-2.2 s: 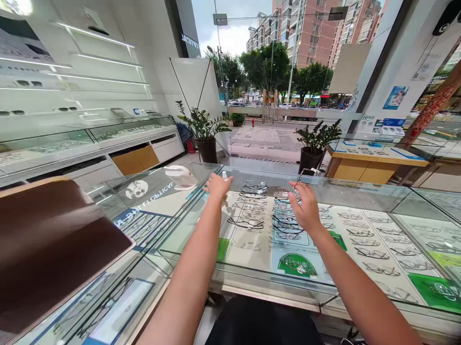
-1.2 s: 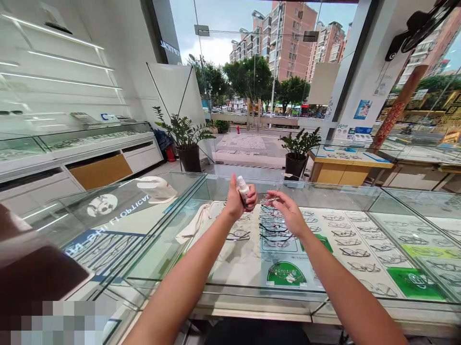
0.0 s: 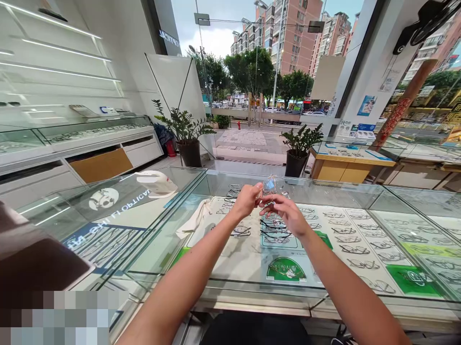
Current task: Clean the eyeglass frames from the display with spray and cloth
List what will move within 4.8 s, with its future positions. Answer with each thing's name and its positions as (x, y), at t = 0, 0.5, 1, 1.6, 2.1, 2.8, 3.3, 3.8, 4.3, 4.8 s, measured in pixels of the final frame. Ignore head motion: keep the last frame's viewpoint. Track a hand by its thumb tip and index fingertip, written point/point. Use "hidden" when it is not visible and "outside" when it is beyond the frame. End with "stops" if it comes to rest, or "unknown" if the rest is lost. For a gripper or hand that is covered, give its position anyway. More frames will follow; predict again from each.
small white spray bottle: (258, 196) (230, 182) (209, 172) (203, 182) stops
thin metal-rimmed eyeglasses: (270, 195) (277, 192) (282, 191) (282, 191) (281, 190) (280, 190) (280, 189) (285, 190) stops
beige cleaning cloth: (194, 220) (194, 220) (194, 220) (194, 220) (194, 220) (202, 204) (238, 196) (263, 193) (275, 205) (278, 207)
left hand: (261, 184)/(257, 203) (273, 196)/(259, 210) (215, 176)/(213, 174) (207, 189)/(205, 184) (208, 191)/(201, 184) (212, 195)/(208, 194) (240, 174)/(245, 175) (260, 177)/(259, 182) (276, 188)/(277, 196) (281, 194)/(281, 203)
right hand: (273, 205)/(262, 200) (280, 196)/(272, 188) (282, 194)/(274, 188) (282, 195)/(274, 189) (281, 197)/(273, 189) (279, 197)/(272, 190) (280, 196)/(272, 190) (286, 190)/(277, 191) (289, 186)/(281, 187) (285, 189)/(277, 186)

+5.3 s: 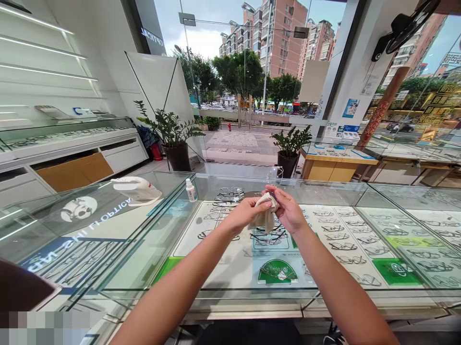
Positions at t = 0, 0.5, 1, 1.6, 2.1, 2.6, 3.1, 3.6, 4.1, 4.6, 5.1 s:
thin metal-rimmed eyeglasses: (272, 190) (273, 190) (272, 194) (267, 195) stops
left hand: (272, 204)/(273, 209) (277, 208)/(277, 194) (277, 209)/(273, 208) (272, 198)/(268, 207) (266, 194)/(264, 203) (270, 198)/(269, 200) (272, 200)/(271, 199) (274, 205)/(274, 199) (272, 206)/(273, 197) (272, 203)/(270, 204) (271, 203)/(267, 207)
right hand: (276, 191)/(267, 188) (274, 193)/(267, 193) (274, 193)/(270, 195) (273, 194)/(262, 194) (270, 196)/(258, 189) (268, 196)/(259, 192) (270, 194)/(260, 194) (271, 193)/(263, 197) (270, 195)/(262, 196) (270, 195)/(269, 198) (269, 195)/(268, 198)

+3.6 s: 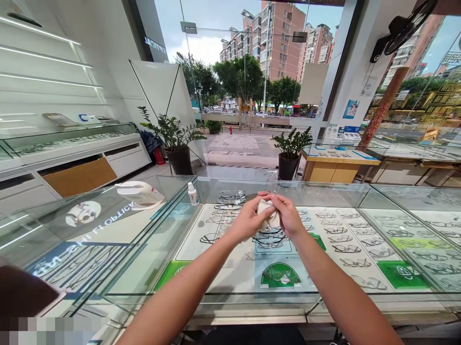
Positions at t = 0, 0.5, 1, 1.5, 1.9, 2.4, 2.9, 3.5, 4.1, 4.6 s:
beige cleaning cloth: (266, 211) (263, 209) (264, 210) (262, 214) (259, 208) (255, 204) (258, 207) (258, 207) (255, 211) (256, 206)
left hand: (275, 207)/(276, 201) (274, 208)/(275, 200) (273, 206)/(271, 206) (272, 205)/(269, 209) (255, 187)/(256, 198) (253, 185)/(259, 196) (264, 199)/(263, 196) (262, 194)/(262, 199) (258, 192)/(259, 202) (264, 197)/(258, 202)
right hand: (272, 196)/(264, 199) (271, 198)/(263, 199) (272, 198)/(270, 200) (271, 198)/(270, 201) (277, 194)/(274, 198) (263, 205)/(261, 207) (265, 204)/(263, 206) (265, 204)/(262, 205) (261, 208)/(259, 210) (261, 210)/(256, 209)

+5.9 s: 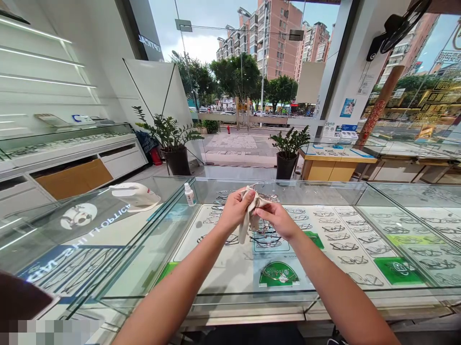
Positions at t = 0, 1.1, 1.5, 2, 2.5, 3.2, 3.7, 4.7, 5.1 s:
thin metal-rimmed eyeglasses: (257, 198) (256, 199) (256, 199) (262, 197) (264, 198) (260, 199) (260, 200) (257, 189) (260, 152)
beige cleaning cloth: (249, 213) (246, 212) (246, 209) (219, 198) (176, 228) stops
left hand: (255, 190)/(253, 202) (252, 189)/(254, 203) (257, 192)/(253, 202) (209, 171)/(220, 174) (205, 200)/(203, 197) (236, 189)/(231, 171) (258, 202)/(256, 183) (254, 192)/(240, 182) (253, 159)/(237, 146)
right hand: (257, 211)/(253, 212) (258, 209)/(256, 209) (254, 212)/(251, 212) (272, 195)/(270, 199) (275, 193)/(274, 197) (271, 195)/(269, 200) (268, 199)/(268, 207) (269, 195)/(274, 181) (275, 162)/(281, 148)

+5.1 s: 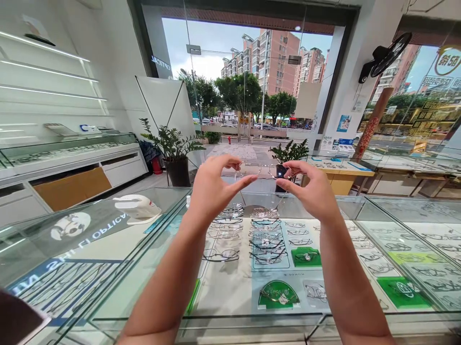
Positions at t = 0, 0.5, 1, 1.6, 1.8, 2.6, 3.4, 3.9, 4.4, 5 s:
thin metal-rimmed eyeglasses: (264, 172) (261, 182) (262, 181) (264, 181) (264, 183) (264, 184) (263, 186) (262, 180) (263, 176) (262, 172)
left hand: (257, 178)/(243, 165) (250, 191)/(241, 175) (250, 191)/(242, 173) (252, 191)/(244, 174) (250, 184)/(243, 173) (253, 198)/(254, 179) (256, 197)/(254, 182) (252, 191)/(253, 171) (252, 187)/(249, 168) (248, 184)/(247, 161)
right hand: (277, 181)/(282, 167) (274, 190)/(278, 176) (278, 191)/(280, 175) (279, 194)/(283, 175) (278, 194)/(281, 177) (279, 194)/(277, 179) (278, 194)/(276, 181) (276, 190)/(275, 175) (279, 184)/(275, 166) (279, 181)/(276, 162)

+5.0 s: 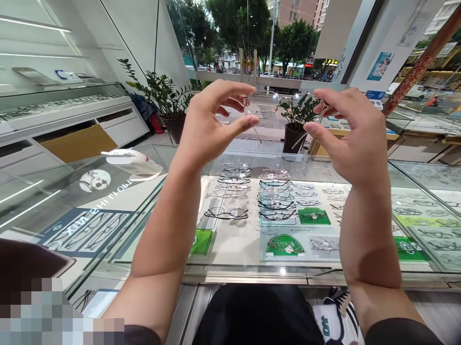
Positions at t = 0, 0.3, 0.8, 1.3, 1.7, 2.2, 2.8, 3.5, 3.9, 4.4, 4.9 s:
thin metal-rimmed eyeglasses: (283, 110) (283, 100) (291, 103) (291, 123) (288, 120) (289, 113) (289, 105) (291, 109) (281, 117) (265, 127) (233, 178)
left hand: (260, 126)/(258, 92) (272, 127)/(251, 74) (276, 130)/(269, 81) (283, 140)/(288, 99) (288, 139)/(286, 71) (283, 125)/(267, 81) (265, 98)/(285, 101) (285, 116)/(275, 127) (292, 128)/(285, 133) (267, 137)/(260, 145) (223, 184)/(223, 186)
right hand: (311, 124)/(307, 91) (312, 117)/(312, 77) (308, 121)/(307, 87) (299, 131)/(297, 134) (295, 131)/(294, 133) (297, 123)/(295, 121) (297, 117)/(292, 116) (296, 118)/(293, 116) (284, 125)/(280, 127) (276, 144)/(267, 144) (298, 168)/(311, 180)

